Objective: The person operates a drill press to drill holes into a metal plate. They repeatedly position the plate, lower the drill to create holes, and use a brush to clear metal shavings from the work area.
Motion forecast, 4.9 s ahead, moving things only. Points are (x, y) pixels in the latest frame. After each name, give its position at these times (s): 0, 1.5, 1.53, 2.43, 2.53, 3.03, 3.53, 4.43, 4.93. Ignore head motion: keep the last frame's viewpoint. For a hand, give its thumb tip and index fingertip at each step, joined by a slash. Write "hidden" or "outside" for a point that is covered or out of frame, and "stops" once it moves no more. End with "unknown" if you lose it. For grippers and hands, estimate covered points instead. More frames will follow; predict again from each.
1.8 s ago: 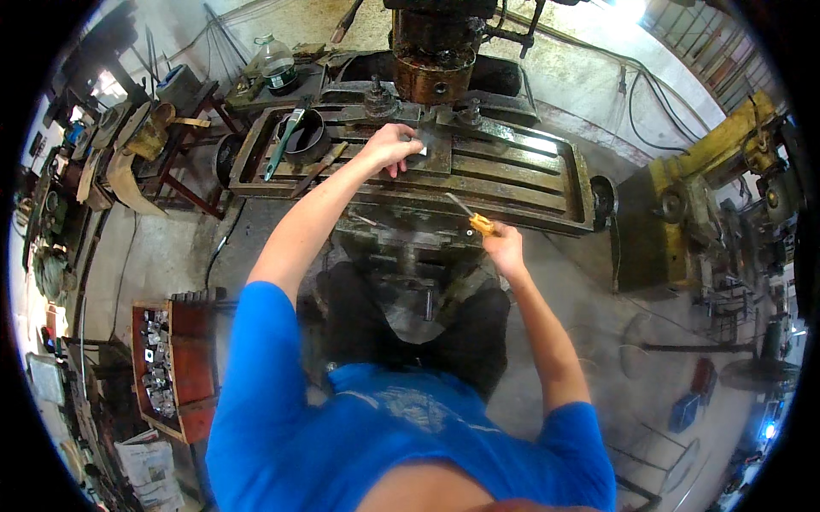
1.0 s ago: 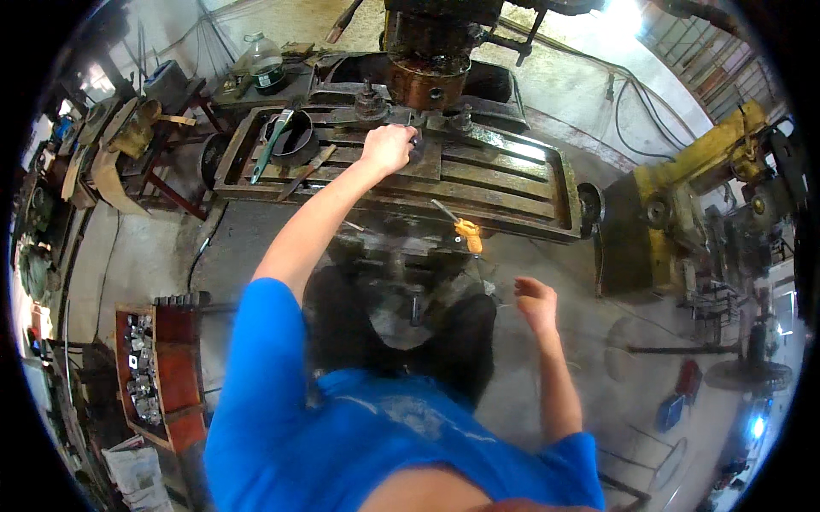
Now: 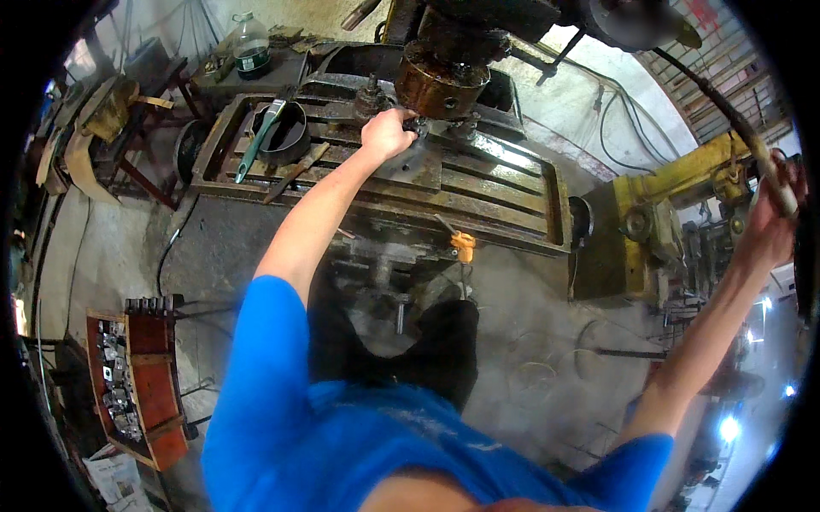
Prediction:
long drill press feed lever: (741, 125) (715, 164) (714, 164) (712, 163) (711, 163) (700, 164) (712, 157) (705, 155) (686, 156)
left hand: (415, 135)/(411, 117) (421, 137)/(405, 128) (421, 137)/(403, 130) (418, 137)/(410, 120) (418, 138)/(411, 120) (416, 137)/(412, 119) (418, 138)/(410, 118) (418, 137)/(410, 118) (354, 141)/(355, 115)

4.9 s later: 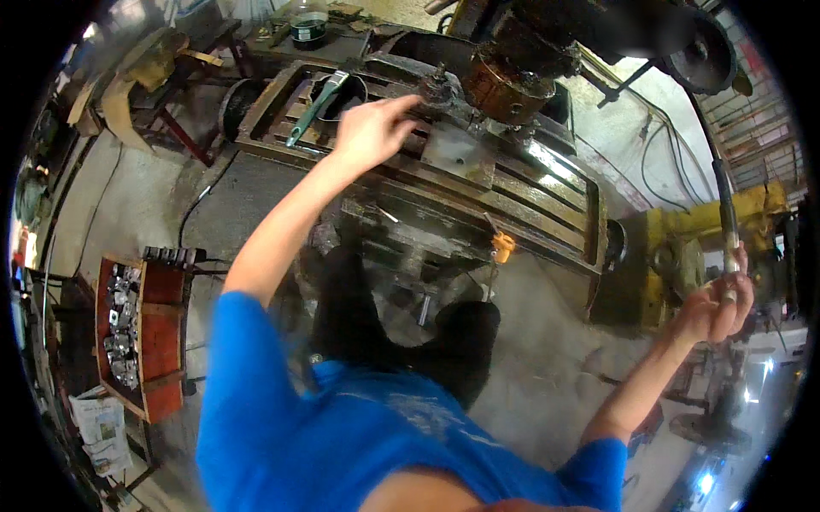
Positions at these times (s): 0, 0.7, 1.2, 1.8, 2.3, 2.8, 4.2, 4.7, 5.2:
green-handled brush: (316, 106) (311, 92) (341, 103) (434, 121) (451, 127) (438, 140) (448, 162) (462, 154) (464, 138)
long drill press feed lever: (724, 198) (725, 204) (741, 213) (730, 214) (727, 218) (718, 214) (723, 211) (748, 210) (778, 188)
left hand: (411, 126)/(415, 100) (301, 118)/(302, 95) (330, 127)/(325, 110) (419, 127)/(420, 121) (440, 137)/(439, 128) (419, 151)/(421, 145) (423, 181)/(430, 161) (435, 175)/(441, 154) (442, 157)/(447, 138)
right hand: (727, 296)/(741, 270) (723, 288)/(734, 269) (743, 286)/(751, 260) (731, 287)/(742, 263) (725, 293)/(734, 272) (711, 296)/(721, 276) (717, 292)/(726, 266) (759, 284)/(764, 256) unknown

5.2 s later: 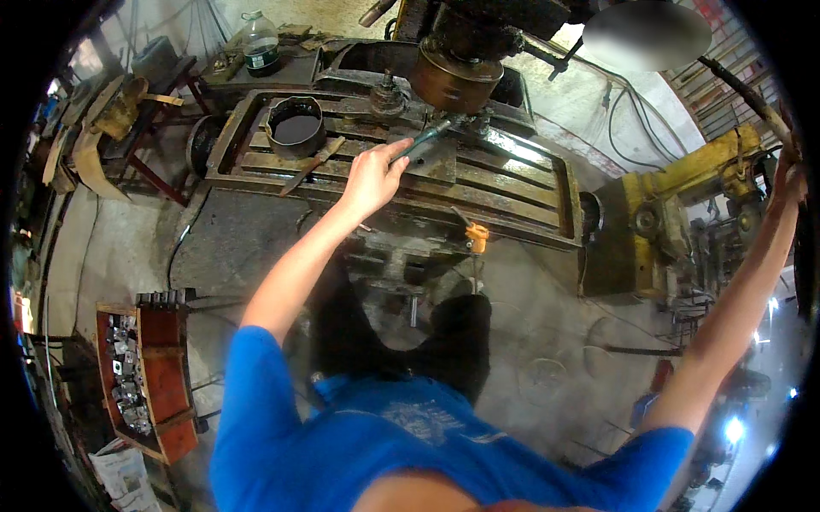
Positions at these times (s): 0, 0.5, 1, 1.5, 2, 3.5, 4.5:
yellow air blow gun: (477, 236) (477, 236) (477, 236) (476, 240) (481, 223) (484, 250) (509, 256)
green-handled brush: (423, 138) (370, 138) (275, 113) (270, 131) stops
small metal block: hidden hidden hidden hidden hidden (117, 318) (401, 181)
left hand: (405, 160)/(407, 141) (344, 171)/(351, 147) (269, 147)/(267, 125) (258, 159)/(246, 127) (237, 202)/(231, 177) (128, 331)/(123, 326) (407, 190)/(400, 170)

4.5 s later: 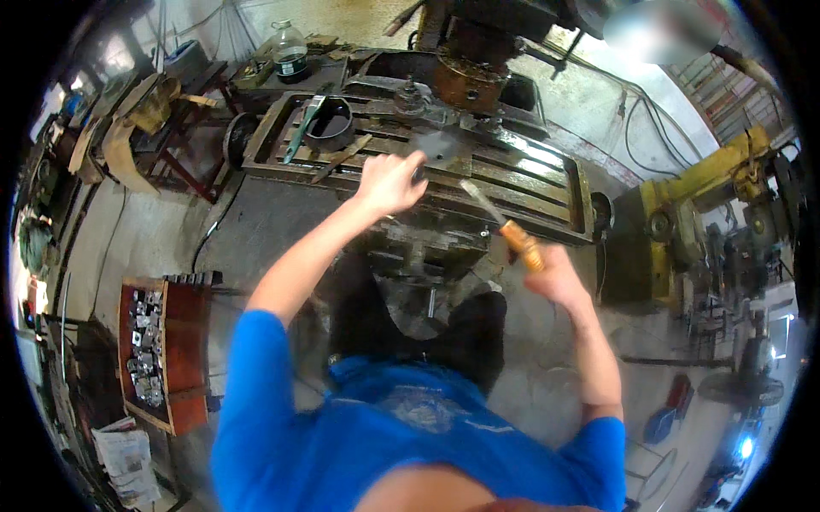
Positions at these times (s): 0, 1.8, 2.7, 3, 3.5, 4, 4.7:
yellow air blow gun: (516, 238) (489, 225) stops
long drill press feed lever: (743, 67) (726, 91) (681, 116) (678, 115) (675, 109) (671, 113) (678, 116)
small metal block: (419, 173) (446, 123) stops
left hand: (424, 181)/(418, 164) (446, 131)/(438, 116) stops

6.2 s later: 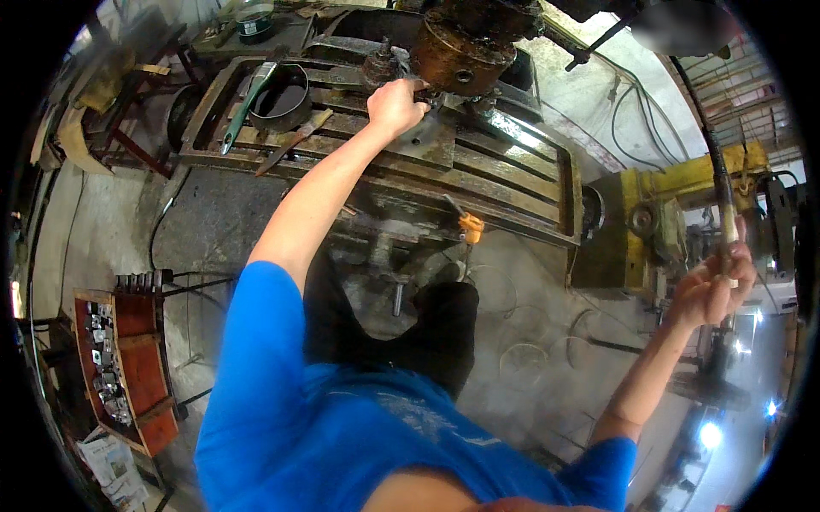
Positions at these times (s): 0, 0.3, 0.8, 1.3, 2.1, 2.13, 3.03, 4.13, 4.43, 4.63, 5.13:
long drill press feed lever: (719, 173) (730, 172) (727, 166) (720, 181) (724, 177) (725, 176) (719, 176) (725, 177) (726, 185) (727, 187) (729, 192)
small silver locking handle: (348, 210) (348, 210) (348, 210) (346, 209) (342, 209) (342, 209) (349, 210) (302, 198) (300, 199) (303, 207) hidden
left hand: (428, 108)/(422, 89) (427, 107)/(420, 87) (402, 113)/(398, 94) (351, 194)/(352, 185) (337, 205)/(344, 220) (338, 205)/(345, 220) (340, 199)/(359, 216) (282, 195)/(307, 200) (287, 194)/(301, 207) (312, 218)/(316, 227) (448, 208)/(438, 221)
right hand: (725, 270)/(732, 267) (741, 270)/(745, 263) (745, 268)/(745, 262) (723, 272)/(727, 268) (728, 272)/(734, 266) (729, 272)/(735, 267) (720, 271)/(727, 267) (728, 265)/(735, 260) (731, 263)/(733, 264) (727, 267)/(737, 253) (723, 269)/(741, 247)

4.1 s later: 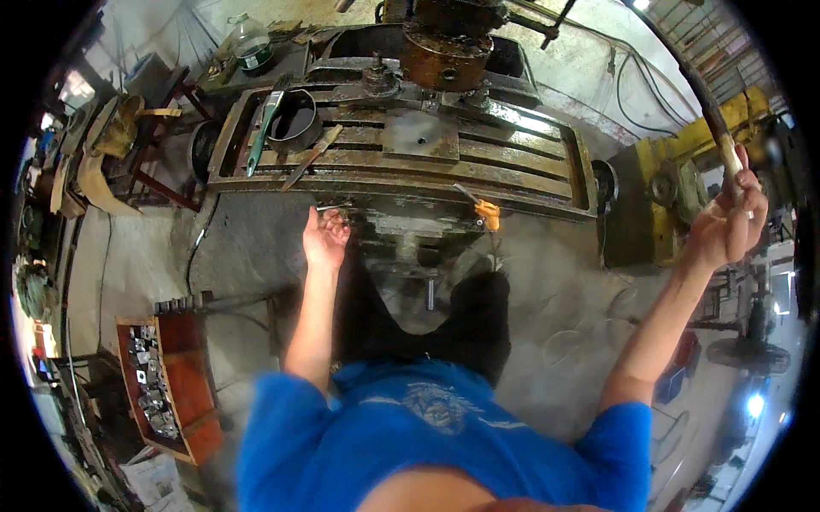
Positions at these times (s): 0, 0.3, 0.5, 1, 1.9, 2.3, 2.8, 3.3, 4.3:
long drill press feed lever: (712, 115) (714, 122) (716, 124) (719, 128) (712, 114) (716, 121) (716, 118) (716, 123) (729, 133)
small silver locking handle: (478, 224) (478, 224) (478, 224) (478, 224) (475, 222) (466, 224) (492, 231) (498, 226) (498, 226)
left hand: (308, 208)/(332, 210) (314, 207)/(328, 218) (340, 227)/(345, 235) (462, 198)/(456, 212) (480, 220)/(463, 230) (452, 218)/(454, 240) (497, 227)/(508, 239) (332, 233)/(337, 239) (205, 148)/(199, 151)
right hand: (736, 204)/(741, 197) (737, 201)/(740, 202) (734, 206)/(740, 188) (731, 209)/(743, 182) (732, 209)/(737, 197) (736, 213)/(739, 191) (737, 206)/(741, 196) (739, 209)/(744, 192) (768, 224)/(759, 216)

